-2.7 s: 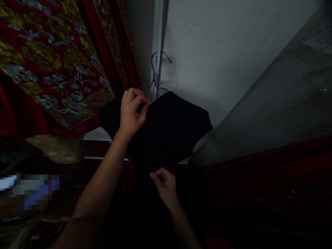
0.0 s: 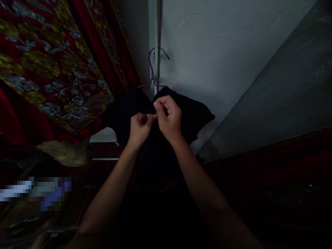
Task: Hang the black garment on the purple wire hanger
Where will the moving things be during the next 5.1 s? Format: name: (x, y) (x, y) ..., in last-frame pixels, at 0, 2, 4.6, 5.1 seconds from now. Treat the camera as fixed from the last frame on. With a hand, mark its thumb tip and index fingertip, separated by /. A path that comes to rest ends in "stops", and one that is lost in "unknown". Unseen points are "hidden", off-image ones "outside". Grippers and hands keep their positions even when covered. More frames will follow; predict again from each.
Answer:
black garment: (156, 149) (151, 177) hidden (172, 140)
purple wire hanger: (153, 84) (153, 84) (153, 84) (140, 80)
left hand: (159, 117)/(156, 121) (151, 145)/(154, 148) unknown
right hand: (157, 101)/(156, 105) (144, 141)/(147, 146) unknown

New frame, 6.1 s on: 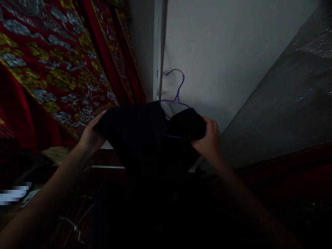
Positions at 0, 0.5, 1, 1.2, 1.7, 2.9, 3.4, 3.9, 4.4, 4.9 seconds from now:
black garment: (153, 152) (154, 158) (143, 153) (143, 152) (158, 157) (160, 157) (152, 146) (159, 153) (160, 191) (162, 175)
purple wire hanger: (177, 102) (161, 98) stops
left hand: (111, 115)/(115, 112) (124, 147)/(125, 146) unknown
right hand: (191, 135)/(198, 115) (184, 136)/(190, 114) (150, 162)/(148, 173) (151, 166)/(151, 173) (155, 174)/(153, 182) (168, 118)/(167, 126) (160, 142)/(160, 148) (158, 168)/(158, 175) (166, 165)/(155, 163) (169, 148)/(170, 150)

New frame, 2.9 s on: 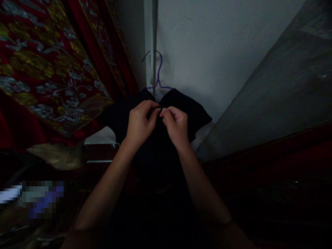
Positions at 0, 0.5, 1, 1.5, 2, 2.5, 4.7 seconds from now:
black garment: (157, 149) (148, 138) (155, 145) (158, 182) (159, 166) (152, 160) (167, 148)
left hand: (158, 109)/(161, 109) (103, 82)/(107, 88) (119, 142)/(122, 143) (157, 154)/(160, 157) (150, 163)/(150, 167) (128, 167)/(127, 167) (116, 100)/(116, 101)
right hand: (163, 108)/(162, 117) (155, 134)/(156, 139) (155, 160)/(155, 167) (163, 156)/(152, 155) (165, 140)/(166, 141) (169, 121)/(168, 122) unknown

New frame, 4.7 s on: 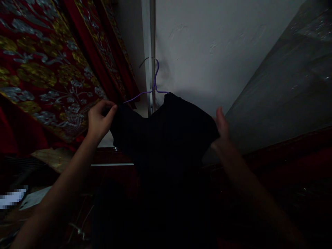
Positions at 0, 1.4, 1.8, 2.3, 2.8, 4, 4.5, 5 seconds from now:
black garment: (166, 152) (139, 176) (149, 143) (162, 151) (150, 145) (146, 151) (155, 150) (154, 148)
purple wire hanger: (155, 91) (98, 123) (138, 60) (145, 94) stops
left hand: (116, 105)/(116, 106) (101, 115)/(99, 107) (103, 134)/(106, 126) (141, 134)/(141, 136) (141, 150)/(136, 147) (132, 162)/(135, 160) (153, 167)/(154, 165) (162, 166)/(162, 169)

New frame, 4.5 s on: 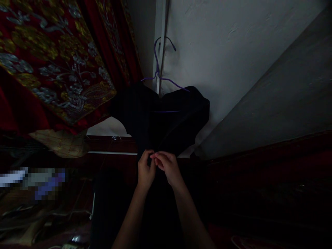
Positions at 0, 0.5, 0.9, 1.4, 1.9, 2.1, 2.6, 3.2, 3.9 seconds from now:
black garment: (158, 140) (158, 138) (163, 141) (160, 141) (150, 131) (150, 140) (159, 175) (156, 149) (162, 153)
left hand: (155, 156)/(157, 154) (163, 157)/(163, 159) (159, 121)/(157, 113) (163, 95)/(162, 100) (92, 106)/(103, 106) (114, 133)/(117, 134) (159, 145)/(162, 147) (147, 147)/(148, 147) (134, 117)/(133, 118)
right hand: (156, 152)/(152, 157) (169, 90)/(165, 95) (167, 93)/(162, 100) (164, 102)/(162, 111) (153, 140)/(151, 147) (157, 153)/(154, 161) unknown

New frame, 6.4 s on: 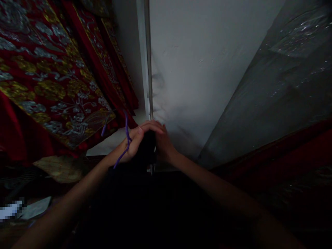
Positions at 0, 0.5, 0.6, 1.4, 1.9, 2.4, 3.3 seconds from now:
black garment: (140, 166) (152, 157) (147, 147) (143, 156) (137, 155) (137, 155) (143, 156)
purple wire hanger: (128, 142) (164, 98) (163, 87) (151, 99) stops
left hand: (142, 127)/(162, 136) (103, 127)/(119, 130) (102, 131)/(120, 133) (125, 161)/(124, 157) (125, 179)/(127, 179) (122, 179)/(124, 179) (124, 176)/(112, 172)
right hand: (148, 152)/(147, 125) (181, 132)/(188, 111) (181, 123)/(189, 102) (174, 133)/(176, 109) (150, 165)/(148, 160) (149, 151)/(144, 153) (159, 173)/(160, 178)

